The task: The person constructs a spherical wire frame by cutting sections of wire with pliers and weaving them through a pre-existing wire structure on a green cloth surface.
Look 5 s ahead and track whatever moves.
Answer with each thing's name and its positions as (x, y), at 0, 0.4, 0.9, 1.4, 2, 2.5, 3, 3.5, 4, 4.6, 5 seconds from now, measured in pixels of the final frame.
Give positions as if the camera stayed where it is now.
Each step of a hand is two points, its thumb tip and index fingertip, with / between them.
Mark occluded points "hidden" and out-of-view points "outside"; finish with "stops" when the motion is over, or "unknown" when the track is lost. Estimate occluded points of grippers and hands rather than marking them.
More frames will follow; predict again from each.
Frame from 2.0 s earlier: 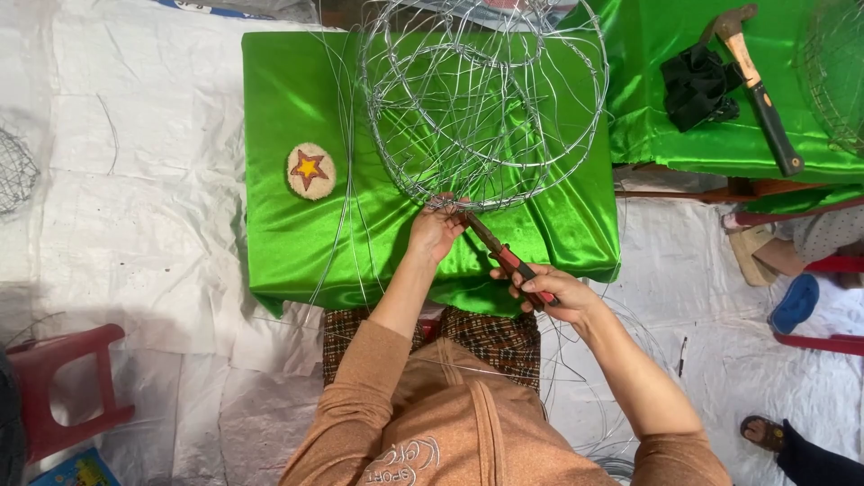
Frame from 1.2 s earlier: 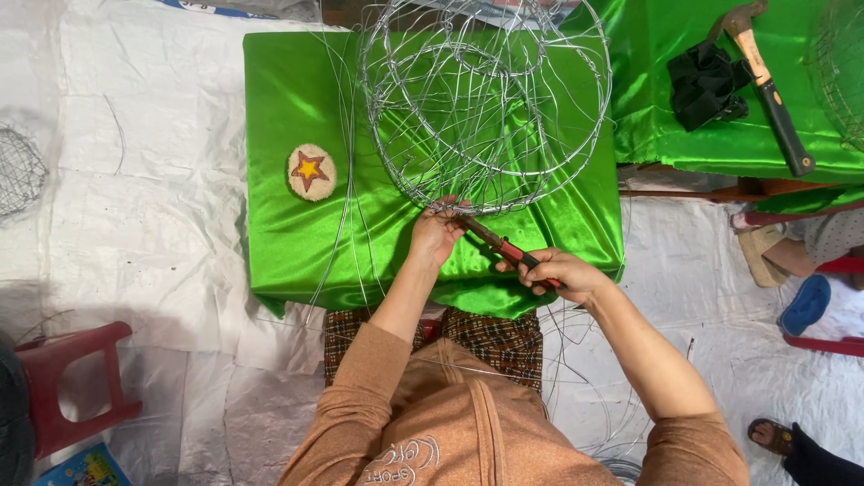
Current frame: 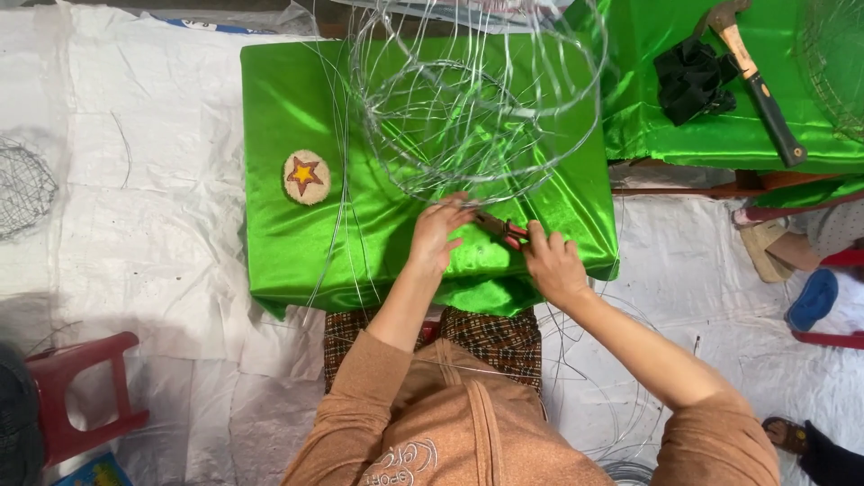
spherical wire frame: (473, 92) (475, 75) (469, 77) (468, 77) (467, 72) (469, 56) (473, 43) (468, 27) (472, 32) (481, 79) (469, 100)
red and black pliers: (509, 232) (513, 261) (514, 246) (513, 227) (516, 221) (513, 219) (512, 198) (519, 175) (577, 225) (551, 177) (547, 185)
left hand: (458, 200)/(462, 197) (456, 192)/(461, 184) (438, 197)/(448, 183) (440, 204)/(445, 188) (445, 200)/(443, 185) (442, 193)/(452, 180) (451, 158)/(458, 161) (457, 146)/(461, 146) (456, 169)/(459, 163) (431, 199)/(413, 182) (408, 218)/(402, 208)
right hand: (530, 246)/(530, 246) (516, 304)/(522, 303) (519, 301)/(522, 290) (537, 268)/(536, 264) (540, 263)/(538, 258) (532, 264)/(527, 257) (519, 233)/(527, 225) (527, 184)/(535, 191) (571, 238)/(578, 243) (540, 205)/(555, 197) (570, 193)/(588, 178)

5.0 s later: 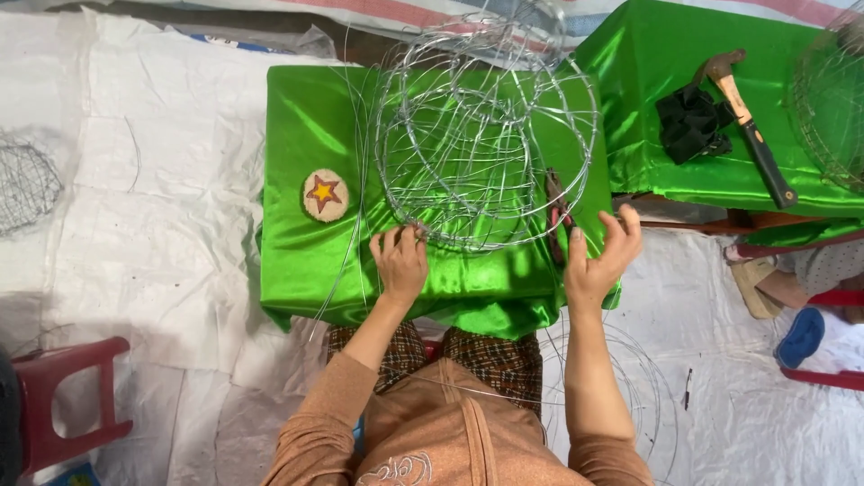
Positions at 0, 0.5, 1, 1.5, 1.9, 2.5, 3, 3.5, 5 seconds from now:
spherical wire frame: (486, 132) (486, 126) (487, 119) (485, 118) (484, 119) (486, 119) (486, 117) (485, 115) (456, 124)
left hand: (420, 240)/(416, 230) (432, 236)/(433, 236) (427, 238)/(427, 225) (417, 226)/(444, 233) (418, 224)/(434, 228) (429, 226)/(435, 220) (421, 232)/(398, 208) (426, 224)/(414, 216) (357, 82)/(362, 75)
right hand: (581, 225)/(599, 212) (523, 214)/(537, 195) (524, 207)/(538, 187) (521, 207)/(536, 190) (520, 202)/(536, 186) (523, 196)/(538, 183) (519, 198)/(535, 183) (519, 198)/(535, 185) (473, 229)/(498, 212)

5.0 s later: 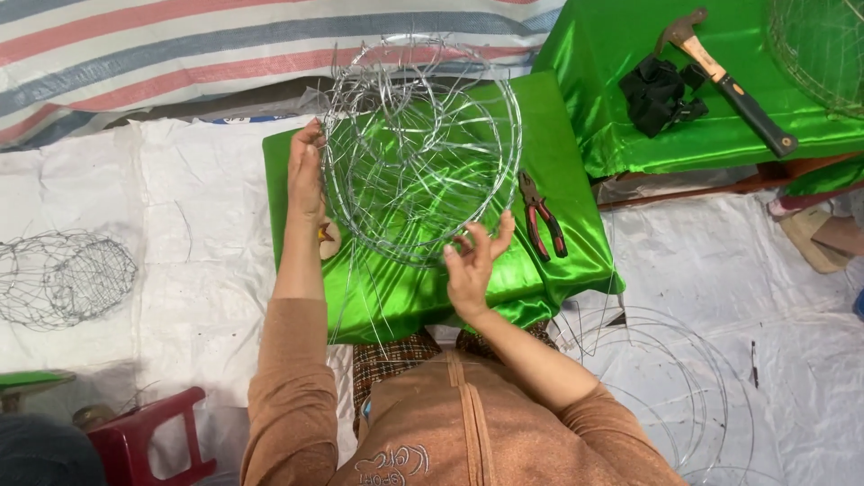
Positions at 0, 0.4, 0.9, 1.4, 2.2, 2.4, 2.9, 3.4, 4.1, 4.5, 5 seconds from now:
spherical wire frame: (420, 149) (426, 155) (420, 159) (434, 165) (430, 184) (431, 188) (427, 183) (418, 150) (414, 156) (418, 154) (411, 158)
left hand: (310, 139)/(319, 131) (332, 137)/(310, 118) (375, 164)/(354, 119) (419, 292)/(418, 281) (435, 285)/(420, 256) (435, 285)/(420, 259) (427, 275)/(416, 247) (421, 276)/(412, 254) (433, 218)/(377, 184) (416, 213)/(390, 179) (374, 223)/(338, 183)
right hand: (445, 241)/(463, 221) (491, 222)/(490, 214) (459, 155)/(462, 116) (531, 112)/(532, 105) (454, 119)/(451, 76) (452, 119)/(444, 86) (453, 75)/(459, 40) (441, 58)/(438, 26) (426, 29)/(427, 35) (444, 51)/(446, 58) (463, 10)/(459, 0)

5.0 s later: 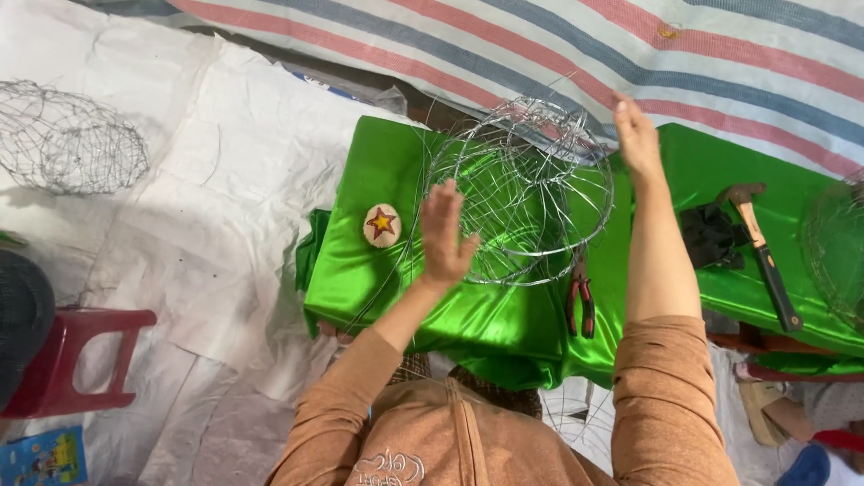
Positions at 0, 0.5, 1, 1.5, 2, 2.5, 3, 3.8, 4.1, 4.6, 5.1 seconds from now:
left hand: (477, 236)/(462, 187) (440, 168)/(447, 128) (451, 154)/(463, 132) (449, 153)/(466, 132) (455, 129)/(450, 110) (429, 242)/(428, 222) (469, 271)/(474, 264) (483, 278)/(486, 268) (486, 269)/(486, 251) (420, 253)/(425, 239) (499, 305)/(504, 286)
right hand: (620, 99)/(612, 89) (635, 206)/(643, 190) (614, 199)/(624, 183) (617, 197)/(622, 185) (629, 221)/(628, 198) (572, 287)/(605, 280) (553, 279)/(579, 266) (570, 281)/(580, 274) (581, 258)/(605, 243) (602, 235)/(608, 221) (604, 231)/(610, 215)

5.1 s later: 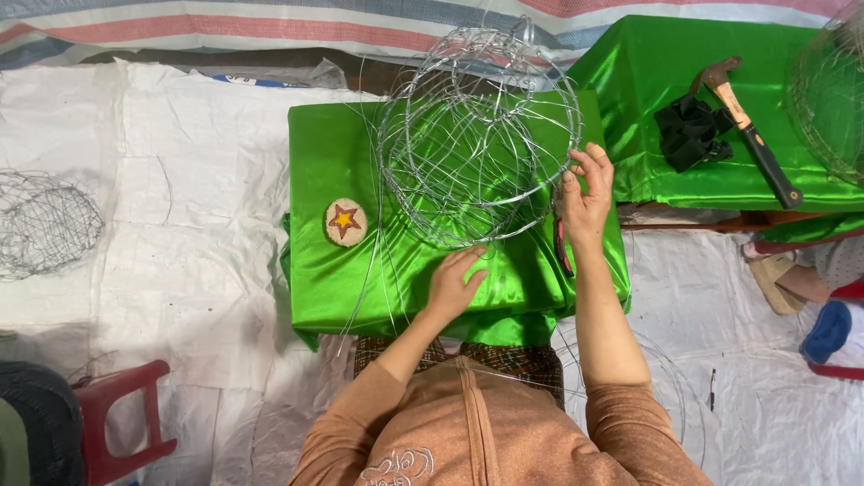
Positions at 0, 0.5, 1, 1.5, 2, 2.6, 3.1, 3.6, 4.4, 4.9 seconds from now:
spherical wire frame: (479, 138) (468, 130) (443, 146) (472, 149) (479, 153) (470, 145) (481, 132) stops
left hand: (485, 272)/(485, 251) (455, 251)/(468, 249) (410, 250)/(362, 232) (375, 206)/(373, 184) (346, 152)/(340, 132) (366, 150)/(347, 126) (381, 111)/(386, 99) (395, 110)/(366, 81) (463, 103)/(466, 77) (471, 104)/(471, 67)
right hand: (572, 169)/(573, 150) (563, 171)/(566, 145) (531, 152)/(535, 132) (543, 189)/(542, 183) (497, 236)/(505, 218) (591, 98)/(574, 81) (613, 115)/(592, 92) (587, 112)/(582, 94) (570, 103)/(581, 80) (567, 107)/(563, 84)

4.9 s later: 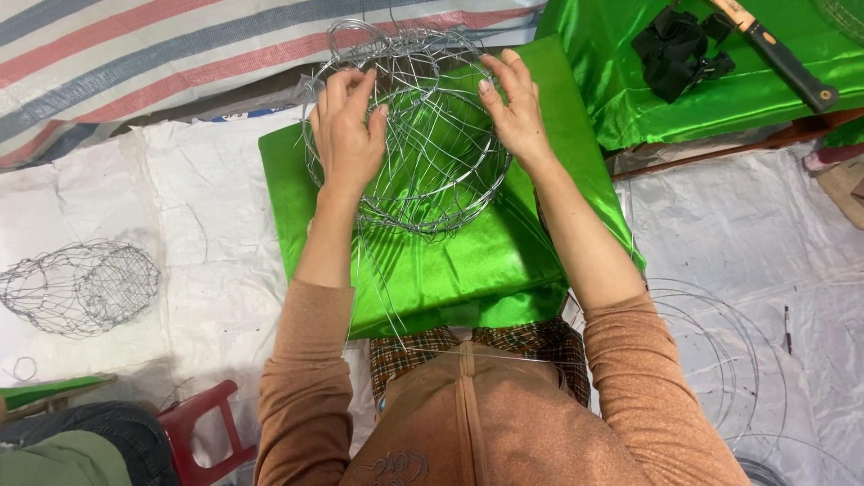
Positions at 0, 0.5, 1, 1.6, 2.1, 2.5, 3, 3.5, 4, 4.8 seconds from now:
spherical wire frame: (408, 130) (408, 131) (409, 132) (421, 129) (421, 142) (412, 137) (395, 136) (396, 136) (391, 137) (389, 137)
left hand: (384, 107)/(372, 71) (385, 109)/(369, 69) (381, 112)/(363, 70) (371, 109)/(353, 83) (376, 170)/(389, 126) (354, 124)/(378, 109) (375, 190)/(373, 169) (412, 207)/(407, 182) (418, 199)/(411, 193) (414, 183)/(411, 192)
right hand: (481, 83)/(484, 56) (479, 87)/(480, 60) (452, 29)/(453, 46) (448, 45)/(464, 54) (474, 86)/(474, 89) (468, 158)/(463, 155) (434, 191)/(425, 158) (425, 207)/(410, 165) (413, 171)/(415, 140) (397, 169)/(411, 125)

